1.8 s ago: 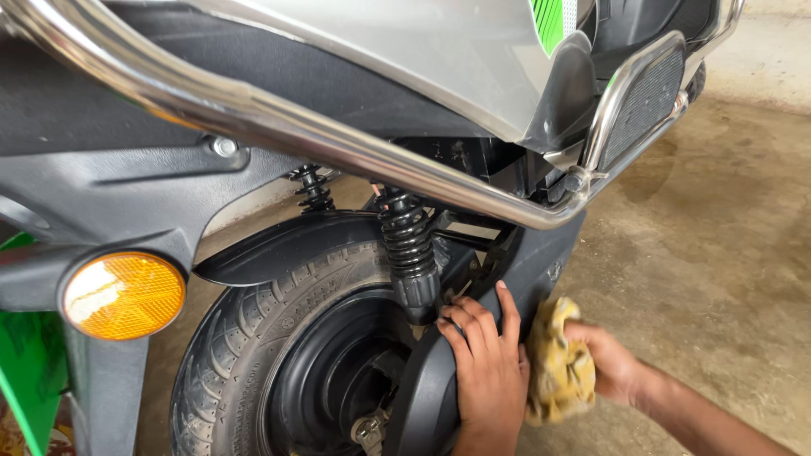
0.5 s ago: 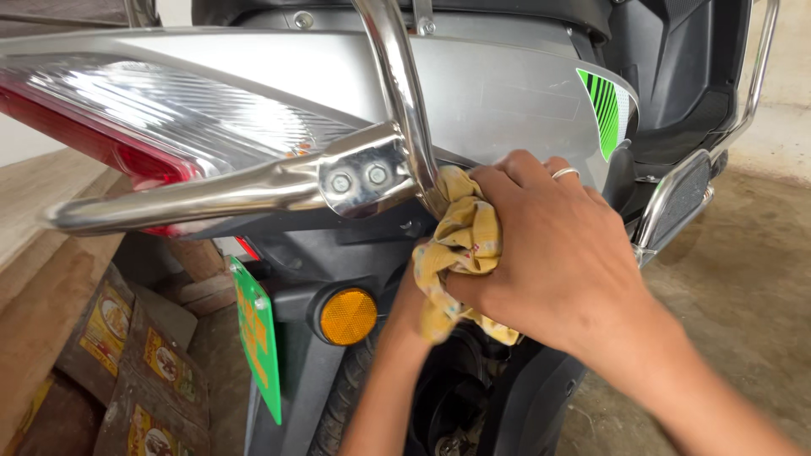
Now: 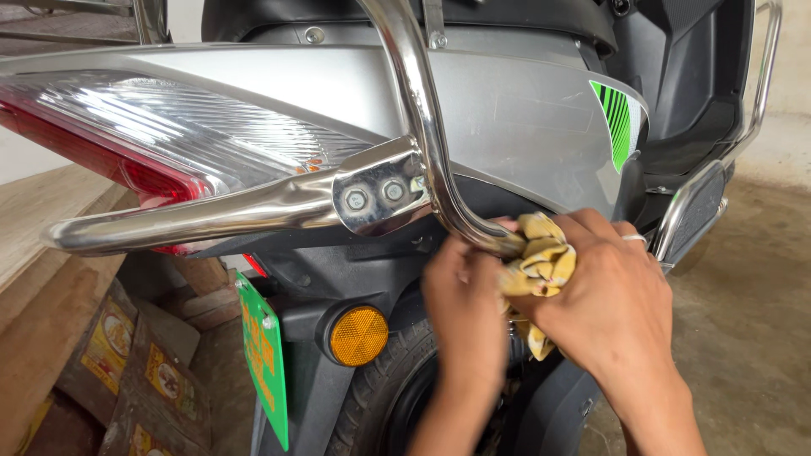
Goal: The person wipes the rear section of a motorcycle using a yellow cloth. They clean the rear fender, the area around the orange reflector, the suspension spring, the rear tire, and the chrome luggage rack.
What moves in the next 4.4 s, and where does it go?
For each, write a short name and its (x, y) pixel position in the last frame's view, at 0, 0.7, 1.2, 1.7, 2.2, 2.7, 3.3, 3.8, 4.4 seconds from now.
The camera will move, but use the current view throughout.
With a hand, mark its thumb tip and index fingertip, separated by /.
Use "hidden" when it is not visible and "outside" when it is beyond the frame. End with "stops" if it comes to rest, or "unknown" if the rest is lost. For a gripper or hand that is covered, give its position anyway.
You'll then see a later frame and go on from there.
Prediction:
yellow cloth: (537, 269) (603, 269) (612, 278) (621, 291) (511, 237) (570, 284) (533, 275) (578, 300) (525, 255)
left hand: (492, 253)/(509, 221) (581, 254)/(563, 240) (599, 269)/(580, 255) (619, 305)/(600, 272) (492, 245)/(471, 265) (508, 282)/(504, 264) (485, 212)/(497, 209) (487, 217)/(500, 229) (494, 209)/(507, 187)
right hand: (526, 282)/(541, 230) (579, 266)/(602, 261) (590, 274)/(611, 270) (602, 300)/(625, 277) (495, 243)/(506, 205) (557, 287)/(577, 257) (530, 264)/(530, 229) (589, 299)/(592, 272) (514, 255)/(534, 225)

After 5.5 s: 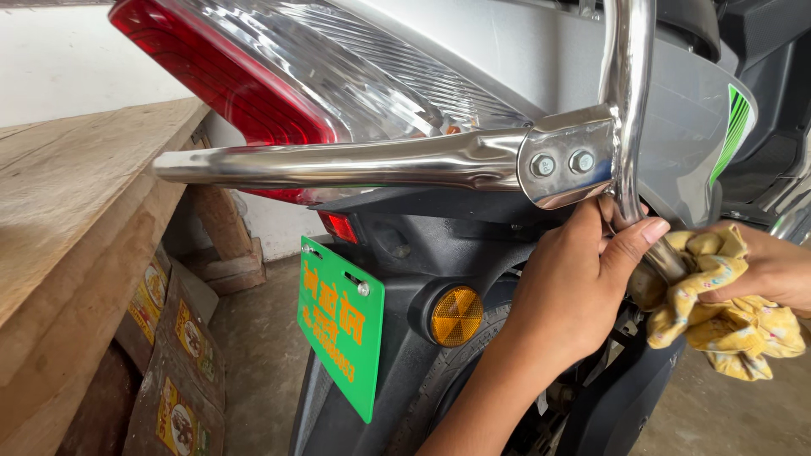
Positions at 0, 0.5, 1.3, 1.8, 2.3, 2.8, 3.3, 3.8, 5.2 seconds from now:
yellow cloth: (717, 307) (713, 307) (659, 270) (669, 287) (633, 229) (669, 271) (688, 288) (700, 248) (717, 314)
left hand: (660, 221)/(638, 228) (684, 226)/(652, 232) (635, 262)/(615, 226) (636, 228)/(612, 217) (661, 215)/(618, 189) (671, 252)/(644, 221) (697, 276)/(672, 247) (695, 226)/(638, 185) (712, 309)/(682, 280)
right hand: (698, 301)/(667, 277) (676, 300)/(670, 237) (627, 254)/(661, 247) (652, 273)/(682, 250) (636, 210)/(653, 163) (651, 246)/(661, 237) (674, 265)/(683, 259) (668, 226)/(678, 206) (693, 305)/(699, 280)

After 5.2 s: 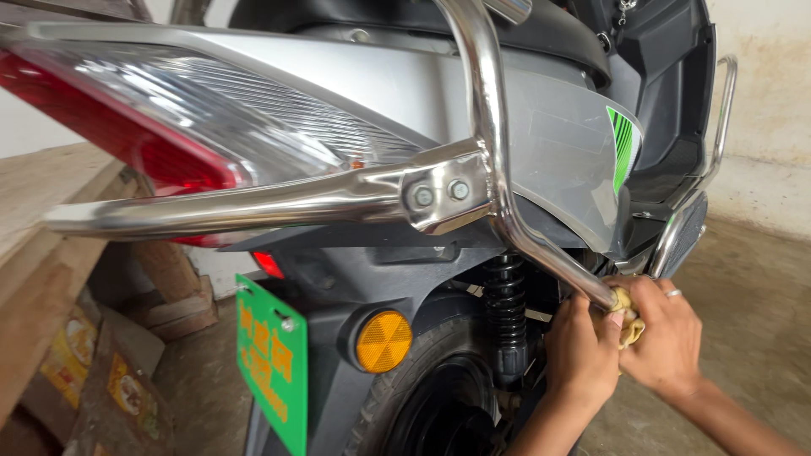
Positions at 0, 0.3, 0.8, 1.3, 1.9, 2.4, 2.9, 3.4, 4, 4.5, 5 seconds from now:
yellow cloth: (626, 317) (553, 262) (545, 269) (549, 285) (544, 275) (552, 282) (531, 281) (532, 276) (534, 277) (404, 411) (387, 387)
left hand: (620, 312)/(596, 286) (533, 245)/(513, 226) (466, 261)/(501, 228) (479, 269)/(491, 252) (488, 276)/(494, 253) (498, 280)/(499, 251) (481, 273)/(492, 259) (472, 259)/(477, 235) (495, 279)/(487, 269) (383, 303)/(395, 267) (266, 294)/(285, 261)
right hand: (606, 309)/(608, 285) (527, 252)/(534, 221) (525, 252)/(538, 223) (540, 256)/(551, 222) (537, 255)/(544, 222) (546, 263)/(545, 228) (519, 255)/(539, 236) (521, 230)/(546, 221) (498, 264)/(553, 235) (414, 351)/(391, 285) (373, 342)/(385, 304)

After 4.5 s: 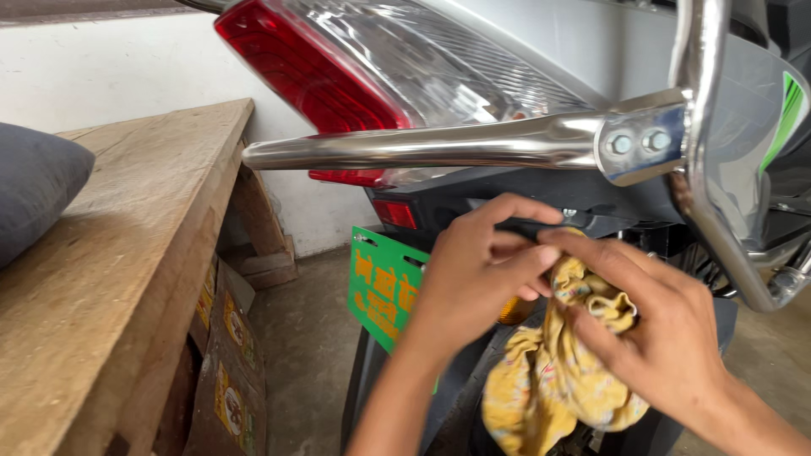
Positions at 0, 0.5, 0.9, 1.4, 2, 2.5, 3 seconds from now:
yellow cloth: (568, 355) (516, 340) (503, 333) (532, 313) (528, 313) (489, 351) (486, 350)
left hand: (553, 252)/(560, 220) (424, 237)/(438, 209) (427, 254)/(435, 232) (424, 264)/(433, 242) (444, 271)/(450, 272) (451, 273)/(465, 239) (441, 269)/(459, 245)
right hand: (572, 302)/(562, 235) (502, 297)/(514, 263) (494, 318)/(476, 285) (477, 332)/(459, 307) (476, 341)/(463, 310) (484, 309)/(485, 293) (483, 283)/(482, 267)

